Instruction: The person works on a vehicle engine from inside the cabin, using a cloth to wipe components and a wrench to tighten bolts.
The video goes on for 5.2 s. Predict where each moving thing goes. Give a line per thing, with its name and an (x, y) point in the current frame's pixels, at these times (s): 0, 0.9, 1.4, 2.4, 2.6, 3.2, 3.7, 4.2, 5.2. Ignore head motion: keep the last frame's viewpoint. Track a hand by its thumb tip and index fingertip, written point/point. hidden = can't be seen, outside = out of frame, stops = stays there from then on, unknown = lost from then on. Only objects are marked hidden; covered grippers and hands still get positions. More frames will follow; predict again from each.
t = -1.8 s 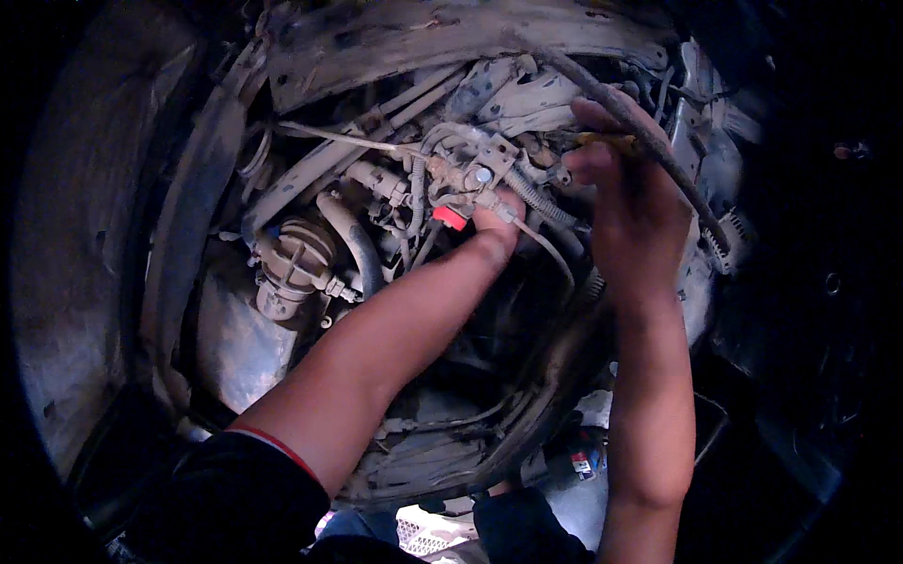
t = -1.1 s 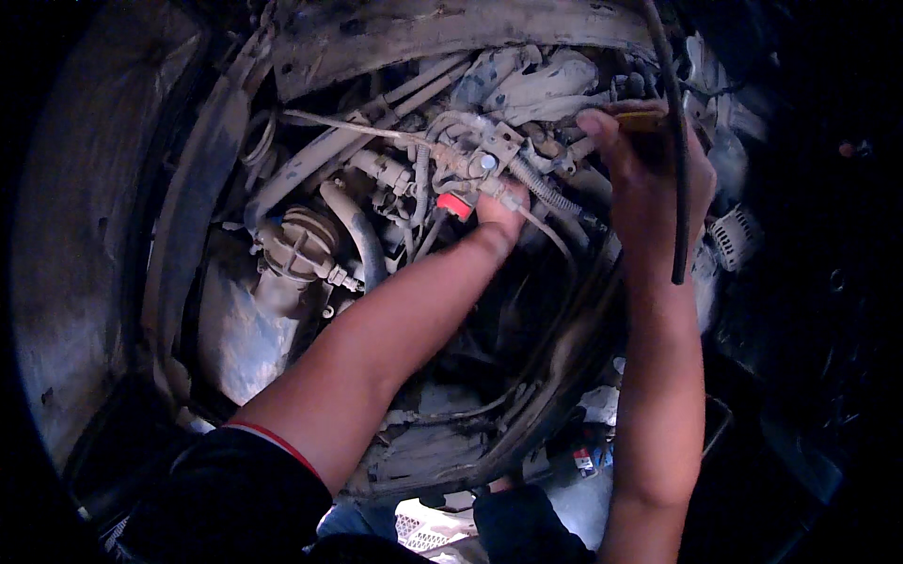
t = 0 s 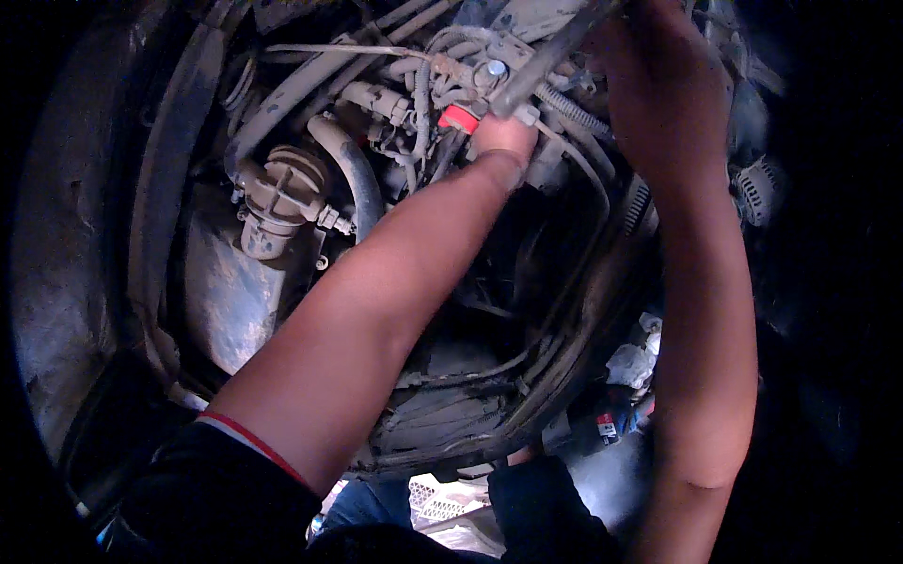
T-handle wrench with yellow sleeve: (610, 20) outside outside (718, 72) (729, 84) (665, 367) (655, 367) (593, 344) (593, 344)
crumpled white cloth: (629, 367) (629, 367) (629, 367) (629, 367) (629, 367) (629, 367) (629, 367) (611, 371) (643, 374)
left hand: (530, 111)/(515, 100) (533, 102)/(528, 104) (535, 112)/(529, 113) (421, 413)/(438, 382) (346, 435)/(347, 410) (264, 379)/(246, 352) (212, 264)/(195, 222) (214, 270)/(196, 223) (215, 272)/(195, 228)
right hand: (591, 11)/outside (586, 3)/outside (583, 9)/(610, 1) outside (780, 54)/(769, 50) (657, 354)/(652, 345) (654, 343)/(640, 348) (626, 357)/(630, 352) (642, 306)/(649, 271)

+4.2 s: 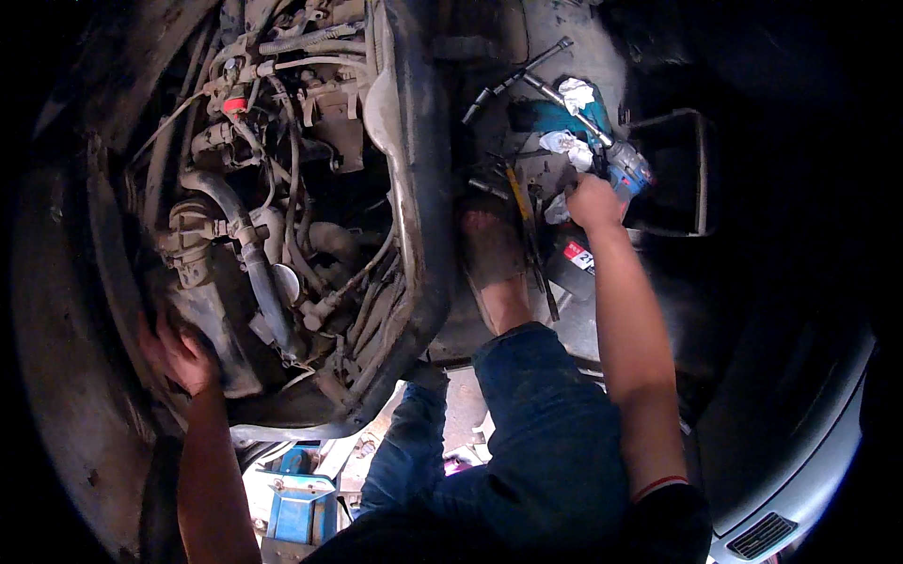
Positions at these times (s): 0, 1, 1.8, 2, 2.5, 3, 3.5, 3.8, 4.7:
T-handle wrench with yellow sleeve: (516, 190) (516, 190) (516, 190) (516, 190) (510, 185) (522, 7) stops
crumpled white cloth: (560, 209) (574, 185) (574, 185) (574, 185) (574, 185) (574, 185) (574, 185) (575, 179) (581, 181)
right hand: (571, 190)/(575, 184) (545, 134)/(525, 102) (580, 105)/(581, 75) (539, 152)/(544, 132) (502, 167)/(508, 169) (558, 28)/(570, 32) (540, 220)/(548, 204) (558, 198)/(564, 187) (545, 198)/(545, 187)

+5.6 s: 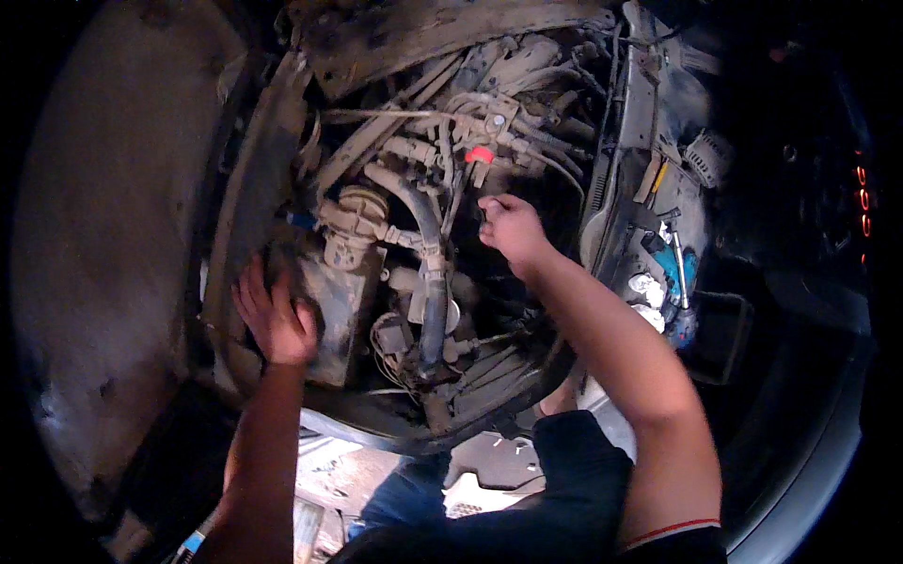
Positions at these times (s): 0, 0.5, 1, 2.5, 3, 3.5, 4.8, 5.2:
right hand: (489, 203)/(479, 207) (503, 145)/(500, 148) (486, 140)/(483, 119) (510, 129)/(511, 120) (496, 127)/(494, 120) (455, 131)/(457, 124) (488, 120)/(484, 113) (490, 119)/(487, 112)

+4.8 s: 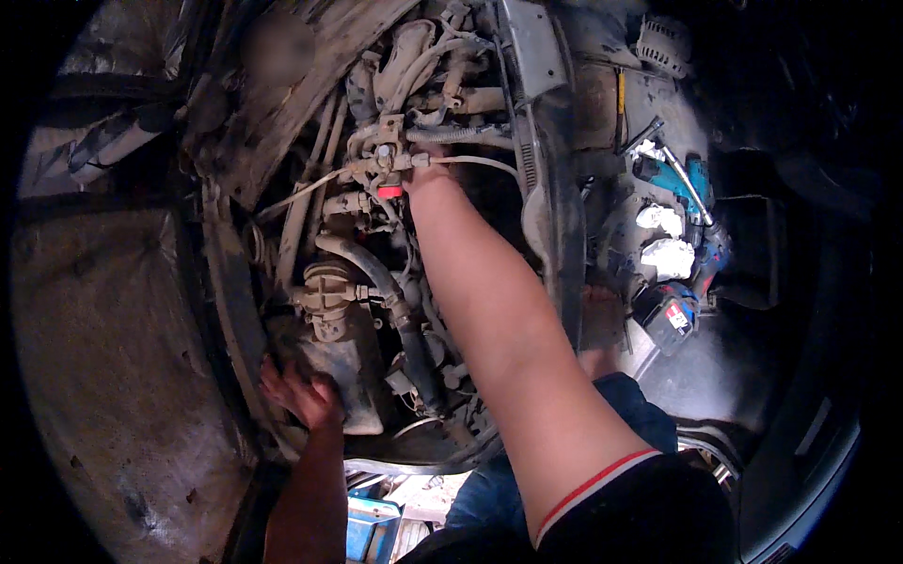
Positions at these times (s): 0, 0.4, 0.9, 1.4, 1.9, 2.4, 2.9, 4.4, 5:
T-handle wrench with yellow sleeve: (621, 90) (621, 90) (621, 90) (621, 90) (621, 90) (621, 90) (621, 90) hidden (445, 11)
right hand: (414, 128)/(409, 121) (415, 126)/(411, 120) (416, 122)/(411, 118) (418, 121)/(411, 121) (420, 143)/(416, 147) (642, 145)/(649, 145) (628, 127)/(630, 127) unknown

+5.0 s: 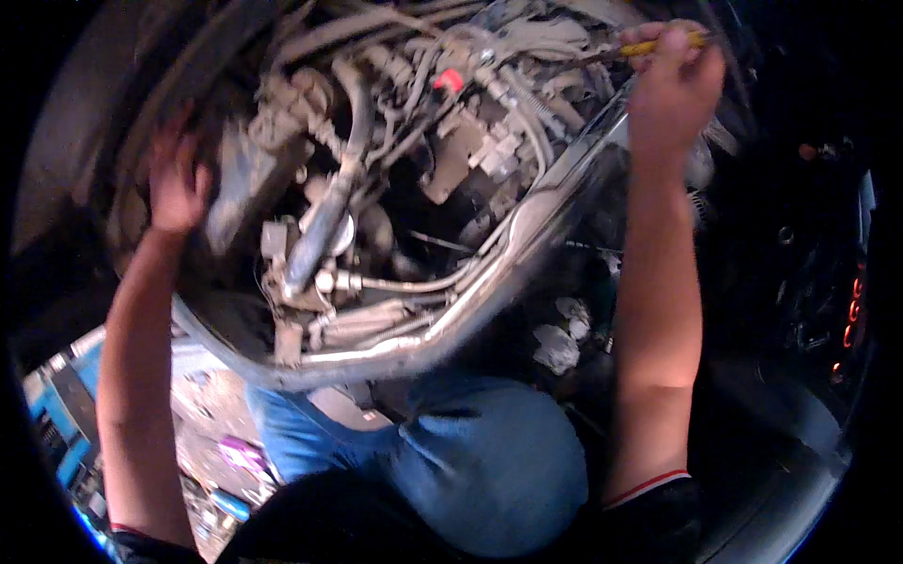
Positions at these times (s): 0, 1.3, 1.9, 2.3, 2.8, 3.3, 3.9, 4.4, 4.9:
T-handle wrench with yellow sleeve: (652, 47) (583, 26) (511, 16) (489, 20) (497, 20) (491, 19) (499, 29) (496, 35) (514, 39)
left hand: (199, 158)/(200, 126) (509, 115)/(516, 133) (502, 113)/(512, 127) (500, 112)/(511, 128) (497, 112)/(509, 129) (498, 112)/(509, 130) (501, 110)/(510, 129) (495, 109)/(507, 129) (473, 109)/(469, 115)
right hand: (673, 28)/(671, 27) (567, 15)/(564, 14) (518, 37)/(532, 28) (498, 43)/(520, 36) (504, 43)/(516, 29) (503, 40)/(501, 36) (510, 48)/(521, 35) (512, 58)/(517, 50) (541, 55)/(560, 33)

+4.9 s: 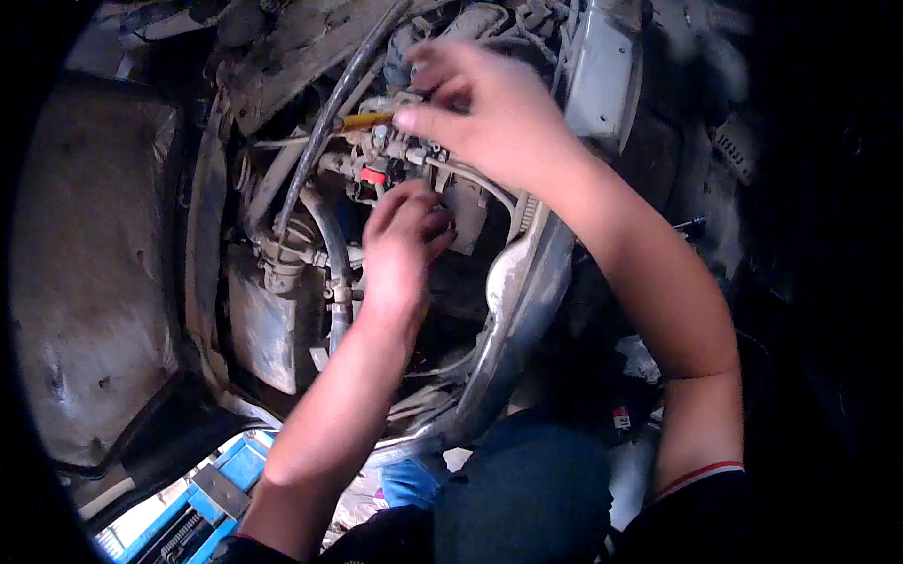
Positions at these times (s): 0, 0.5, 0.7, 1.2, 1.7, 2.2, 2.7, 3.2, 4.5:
T-handle wrench with yellow sleeve: (364, 121) (353, 121) (360, 121) (378, 121) (381, 115) (364, 119) (410, 60) (407, 24) (562, 83)
left hand: (414, 183)/(426, 180) (293, 98)/(313, 75) (289, 105)/(299, 77) (311, 88)/(333, 65) (331, 81)/(350, 63) (179, 36)/(243, 3) outside outside (608, 98)/(593, 88)
right hand: (404, 111)/(422, 57) (360, 181)/(354, 114) (331, 185)/(338, 160) (308, 160)/(318, 154) (300, 167)/(314, 130) (201, 299)/(230, 187) (250, 181)/(278, 111) (385, 75)/(377, 34) (673, 120)/(662, 101)

